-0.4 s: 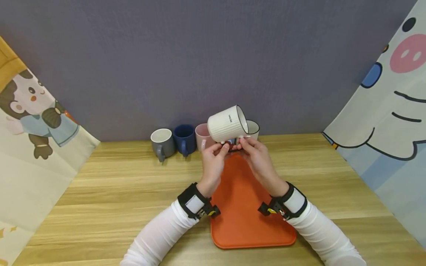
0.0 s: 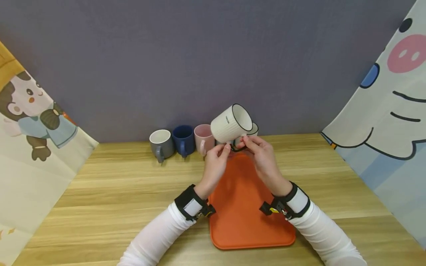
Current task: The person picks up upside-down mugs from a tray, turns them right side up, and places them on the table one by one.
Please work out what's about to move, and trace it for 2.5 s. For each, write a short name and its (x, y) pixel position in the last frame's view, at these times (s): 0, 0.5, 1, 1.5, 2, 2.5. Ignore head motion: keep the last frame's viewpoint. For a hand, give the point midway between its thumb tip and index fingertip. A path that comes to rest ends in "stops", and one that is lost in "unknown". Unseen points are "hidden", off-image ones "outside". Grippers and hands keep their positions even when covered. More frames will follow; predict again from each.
white ribbed mug with black rim: (231, 123) (251, 117) (263, 116) (272, 120) (276, 123) hidden
left hand: (233, 146) (226, 150) (215, 156) (201, 158) (190, 158) unknown
right hand: (245, 138) (262, 129) (272, 125) (281, 127) (284, 129) unknown

